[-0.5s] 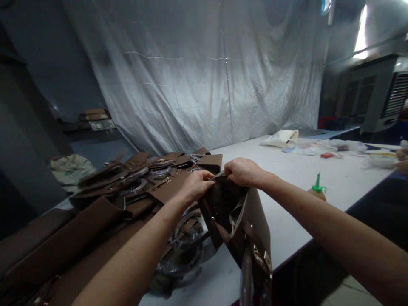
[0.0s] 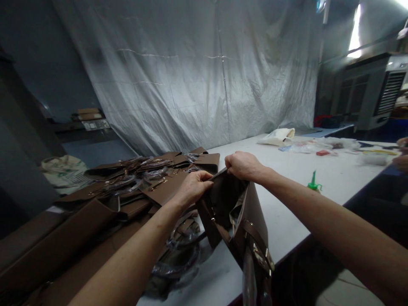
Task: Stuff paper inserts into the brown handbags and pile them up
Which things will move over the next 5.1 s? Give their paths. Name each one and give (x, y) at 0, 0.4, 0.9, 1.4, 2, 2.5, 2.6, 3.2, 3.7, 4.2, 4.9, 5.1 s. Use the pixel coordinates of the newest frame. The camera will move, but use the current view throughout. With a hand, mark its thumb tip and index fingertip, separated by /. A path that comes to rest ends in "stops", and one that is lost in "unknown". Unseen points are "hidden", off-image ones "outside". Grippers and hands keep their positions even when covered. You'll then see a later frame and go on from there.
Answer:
brown leather handbag: (235, 221) (234, 220) (234, 221) (236, 223) (236, 221) (236, 222) (235, 222) (233, 226) (238, 205) (238, 196) (238, 205) (238, 205)
left hand: (213, 186)/(217, 182) (214, 186)/(217, 183) (213, 186)/(215, 183) (225, 178)/(224, 175) (226, 178)/(226, 176) (226, 180)/(226, 178) (225, 181)/(225, 178) (215, 173)/(215, 174) (208, 176)/(215, 164) (220, 181)/(223, 173) (229, 185)/(226, 180) (228, 183)/(224, 181)
right hand: (230, 170)/(229, 169) (228, 170)/(225, 165) (229, 171)/(227, 169) (234, 169)/(229, 166) (241, 167)/(236, 167) (242, 167)/(238, 168) (240, 167)/(237, 169) (242, 179)/(242, 161) (271, 208)/(260, 181) (263, 195)/(254, 182) (274, 183)/(260, 172) (260, 187)/(258, 181)

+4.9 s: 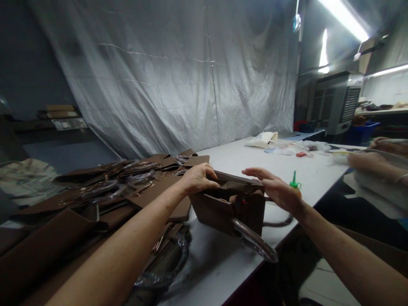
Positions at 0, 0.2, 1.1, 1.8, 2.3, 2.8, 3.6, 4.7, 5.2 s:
brown leather handbag: (228, 207) (228, 206) (226, 203) (226, 199) (225, 198) (225, 199) (222, 200) (217, 206) (216, 205)
left hand: (219, 187)/(217, 182) (218, 185)/(215, 183) (221, 176)/(218, 176) (221, 172)/(217, 174) (220, 173)/(217, 174) (223, 180)/(219, 178) (236, 176)/(234, 176) (237, 174)/(234, 175) (233, 171)/(230, 173)
right hand: (261, 184)/(248, 174) (249, 188)/(246, 182) (248, 181)/(249, 175) (257, 175)/(252, 175) (257, 176)/(252, 176) (253, 177)/(253, 171) (248, 177)/(248, 171) (245, 174)/(243, 170) (242, 175)/(242, 170)

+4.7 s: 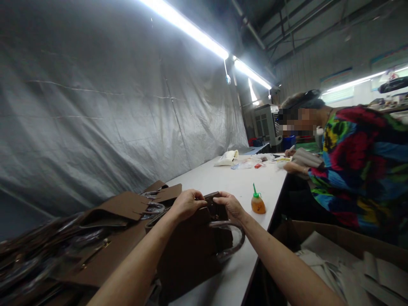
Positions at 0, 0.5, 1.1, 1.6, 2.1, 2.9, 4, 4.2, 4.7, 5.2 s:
right hand: (214, 201)/(213, 197) (212, 203)/(212, 197) (210, 200)/(210, 191) (216, 199)/(216, 193) (219, 199)/(220, 193) (221, 198)/(220, 193) (219, 194)/(219, 192) (219, 195)/(219, 192) stops

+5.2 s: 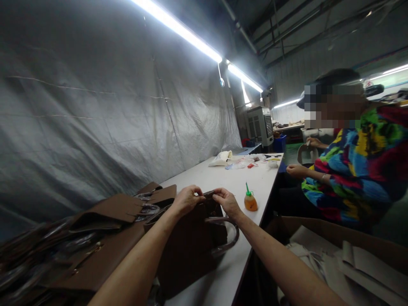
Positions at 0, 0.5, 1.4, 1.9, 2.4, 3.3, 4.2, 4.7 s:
left hand: (204, 198)/(202, 199) (203, 197)/(201, 199) (201, 198)/(199, 201) (201, 198)/(199, 200) (202, 199)/(200, 201) (202, 200)/(200, 202) (183, 210)/(184, 206) (186, 208)/(184, 208)
right hand: (213, 196)/(213, 193) (212, 197)/(212, 194) (207, 201)/(206, 194) (207, 200)/(206, 194) (208, 200)/(208, 196) (206, 201)/(204, 200) stops

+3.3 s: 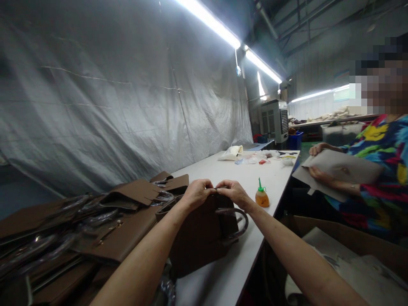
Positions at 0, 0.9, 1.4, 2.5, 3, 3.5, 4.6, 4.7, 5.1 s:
left hand: (215, 191)/(213, 192) (196, 199)/(197, 195) (198, 197)/(197, 196) (196, 196)/(195, 197) (195, 198)/(193, 198) (176, 210)/(177, 198) (182, 200)/(179, 202) (182, 200)/(179, 202) (182, 212)/(175, 199)
right hand: (218, 191)/(216, 190) (221, 191)/(219, 191) (220, 192)/(219, 192) (218, 193)/(217, 196) (206, 194)/(206, 197) (204, 196)/(204, 198) (203, 197)/(204, 200) (197, 198)/(199, 200) (195, 196)/(197, 198)

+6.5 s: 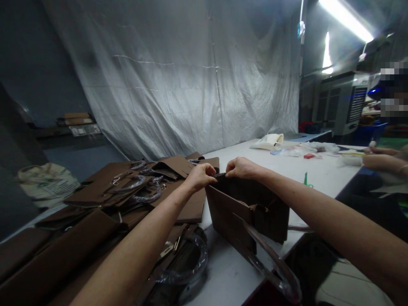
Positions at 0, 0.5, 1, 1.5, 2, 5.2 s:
right hand: (228, 176)/(228, 176) (229, 177)/(228, 176) (225, 178)/(223, 177) (224, 177)/(223, 177) (216, 177)/(217, 177) unknown

